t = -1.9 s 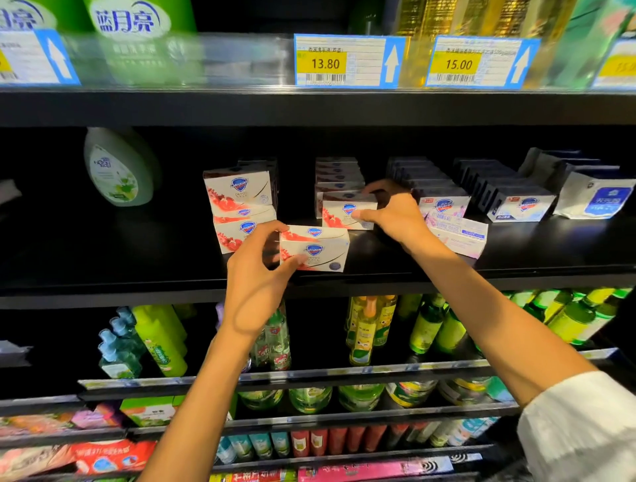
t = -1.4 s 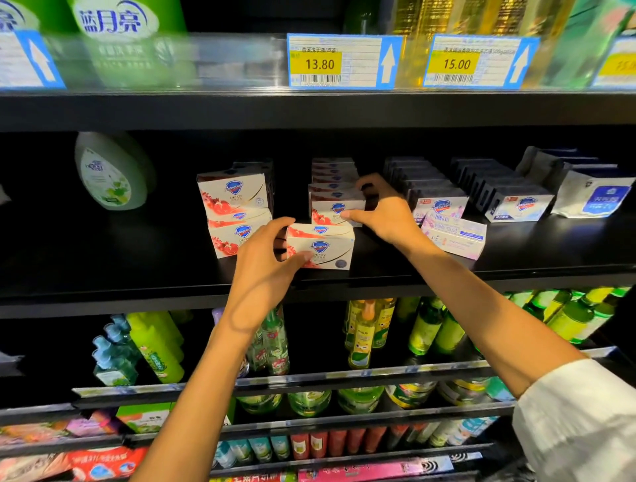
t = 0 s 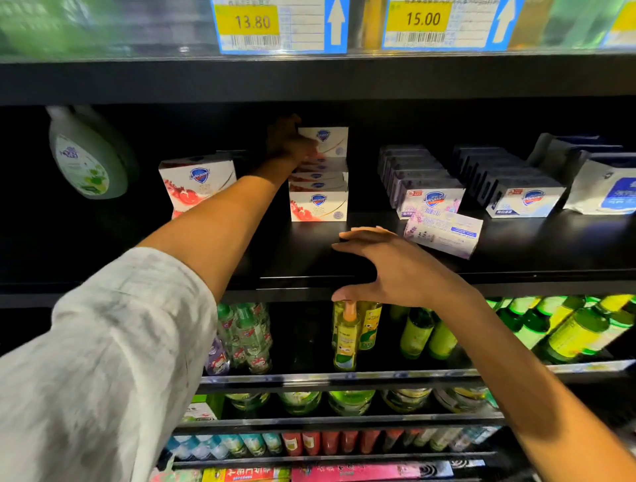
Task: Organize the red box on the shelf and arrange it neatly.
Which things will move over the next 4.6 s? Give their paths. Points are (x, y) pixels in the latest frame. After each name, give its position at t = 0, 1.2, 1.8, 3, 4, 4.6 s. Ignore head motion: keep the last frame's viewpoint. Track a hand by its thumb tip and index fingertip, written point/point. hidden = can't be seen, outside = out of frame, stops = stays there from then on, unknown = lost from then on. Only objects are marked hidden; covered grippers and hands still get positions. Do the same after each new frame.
red and white soap box: (324, 142) (313, 133) (313, 133) (313, 133) hidden hidden
red and white soap box: (198, 182) (198, 182) (197, 181) (315, 152) (319, 142) (311, 136)
red and white soap box: (179, 214) (179, 214) (194, 227) (246, 235) (250, 231) (285, 169)
left hand: (317, 144)/(304, 126) (290, 191)/(284, 198) (196, 228)/(158, 208) (250, 236)/(231, 210) (252, 239)/(239, 212) (271, 180)/(268, 158)
right hand: (336, 295)/(331, 242) (327, 265)/(328, 245) (223, 185)/(240, 151) (331, 161)/(340, 141) (332, 146)/(353, 125) (336, 240)/(347, 228)

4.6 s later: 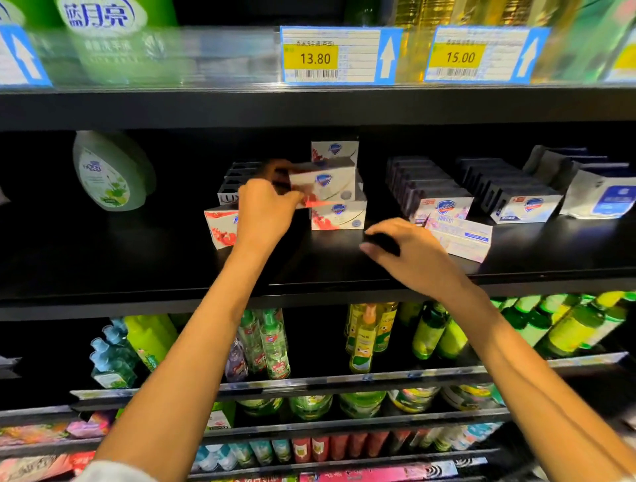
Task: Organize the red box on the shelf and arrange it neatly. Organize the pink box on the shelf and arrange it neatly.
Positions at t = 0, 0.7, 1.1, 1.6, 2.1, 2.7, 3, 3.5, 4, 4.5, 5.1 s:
red and white soap box: (324, 183) (339, 161) (338, 160) (336, 158) (336, 158) (336, 158) (336, 158) (336, 158) hidden hidden hidden
red and white soap box: (224, 227) (224, 227) (224, 227) (224, 227) (224, 227) (236, 223) (237, 224) (324, 176) (340, 168) stops
left hand: (297, 192)/(294, 171) (327, 162)/(314, 149) (321, 158)/(311, 156) (325, 165)/(325, 167) (308, 184)/(307, 176) (220, 225)/(203, 204) (226, 232)/(208, 210) (306, 181)/(291, 160) (329, 167)/(315, 156) (324, 166)/(307, 155) (437, 302)/(435, 262)
right hand: (361, 247)/(367, 235) (354, 298)/(354, 244) (353, 297)/(352, 244) (354, 296)/(354, 244) (352, 297)/(352, 244) (355, 299)/(353, 243) (356, 300)/(359, 238) (360, 298)/(364, 244) (361, 297)/(363, 243) (375, 273)/(374, 247) (462, 261)/(464, 225)

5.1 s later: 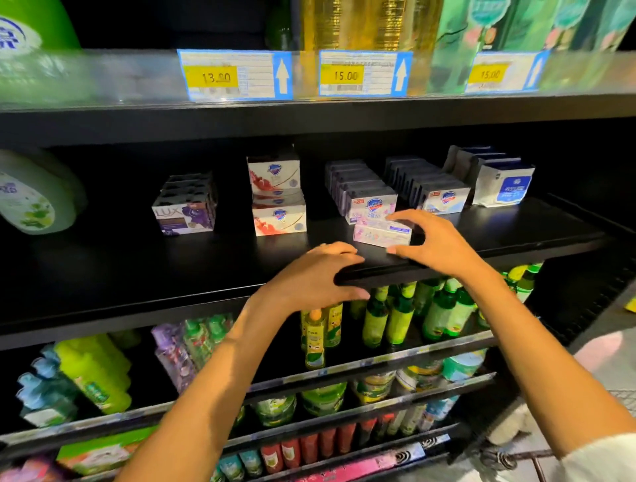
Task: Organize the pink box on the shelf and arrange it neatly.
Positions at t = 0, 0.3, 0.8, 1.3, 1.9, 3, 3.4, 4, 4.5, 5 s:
pink and white soap box: (383, 233) (388, 221) (387, 217) (385, 221) (383, 213) (393, 213) stops
left hand: (366, 290)/(364, 255) (357, 291)/(362, 255) (381, 231)/(366, 199) (377, 221)/(366, 211) (378, 233)/(362, 204) (382, 227)/(373, 208) (372, 227)/(362, 208) (382, 234)/(362, 195) (374, 223)/(364, 209) (376, 233)/(367, 207)
right hand: (390, 252)/(389, 220) (401, 227)/(399, 212) (403, 209)/(395, 219) (404, 223)/(399, 198) (404, 227)/(404, 187) (403, 228)/(403, 205) (401, 225)/(397, 199) (398, 234)/(396, 203) (398, 236)/(394, 196) (400, 227)/(395, 207)

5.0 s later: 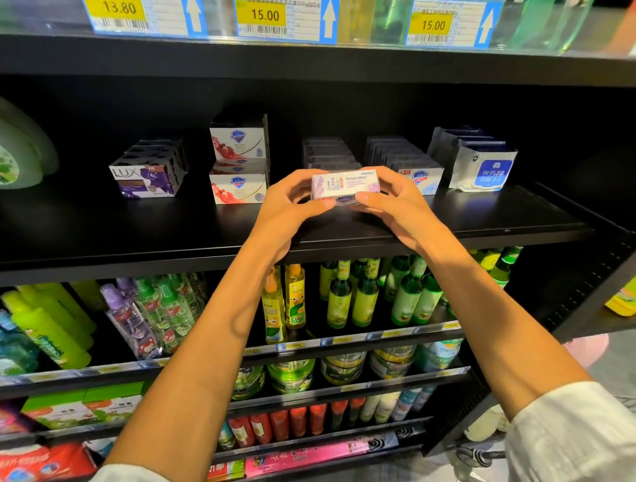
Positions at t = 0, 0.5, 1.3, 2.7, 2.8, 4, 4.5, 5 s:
pink and white soap box: (345, 186) (340, 190) (246, 203) stops
pink and white soap box: hidden hidden (336, 183) (337, 188) (341, 185) (347, 192) (345, 198) (349, 192)
left hand: (330, 204)/(324, 178) (332, 204)/(320, 174) (244, 213)/(231, 187) (310, 249)/(301, 221) (312, 240)/(300, 216) (328, 194)/(320, 176) (334, 207)/(324, 181) (334, 211)/(326, 177)
right hand: (356, 199)/(354, 179) (357, 198)/(357, 179) (331, 254)/(326, 221) (348, 191)/(358, 180) (357, 186)/(364, 174) (358, 213)/(365, 176) (358, 213)/(362, 168) (362, 208)/(361, 182)

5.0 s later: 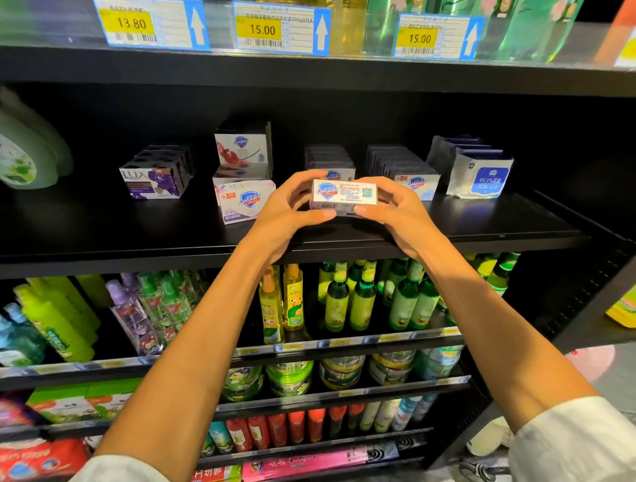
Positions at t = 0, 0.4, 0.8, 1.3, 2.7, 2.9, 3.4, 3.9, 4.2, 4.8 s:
pink and white soap box: (344, 196) (340, 199) (342, 196) (341, 197) (342, 200) (342, 200) (293, 213) (254, 211) (252, 207) (247, 208)
left hand: (329, 213)/(323, 181) (325, 201)/(323, 190) (334, 218)/(320, 171) (332, 215)/(321, 182) (328, 203)/(320, 186) (332, 209)/(319, 181) (289, 221)/(270, 192) (251, 224)/(224, 196) (248, 220)/(221, 193) (299, 247)/(290, 223)
right hand: (356, 211)/(356, 186) (353, 218)/(359, 172) (354, 222)/(356, 183) (355, 218)/(358, 180) (357, 209)/(359, 180) (356, 207)/(360, 183) (339, 229)/(335, 211) (332, 252)/(326, 225) (332, 252)/(327, 225) (341, 195)/(344, 186)

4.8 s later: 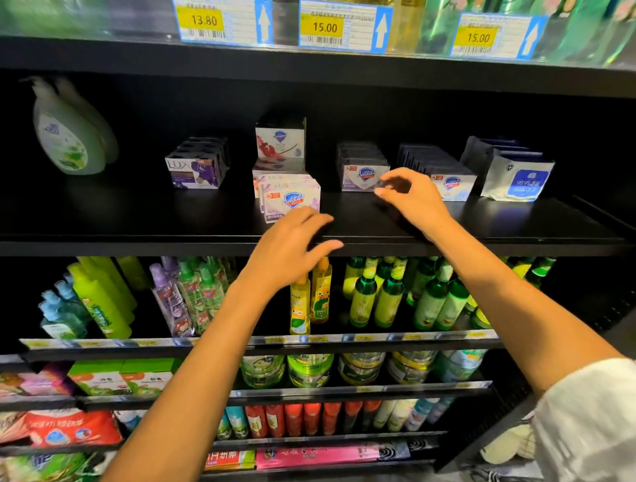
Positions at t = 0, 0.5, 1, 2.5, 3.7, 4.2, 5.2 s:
pink and white soap box: (365, 177) (365, 178) (367, 183) (386, 194) stops
left hand: (338, 241)/(328, 218) (340, 243)/(334, 223) (342, 243)/(335, 221) (364, 204)/(356, 180) (362, 213)/(360, 184) (368, 205)/(362, 184) (368, 216)/(358, 167)
right hand: (377, 192)/(381, 183) (366, 179)/(387, 161) (372, 187)/(392, 185) (391, 217)/(395, 180) (392, 210)/(390, 188) (396, 208)/(396, 187) (391, 221)/(393, 185)

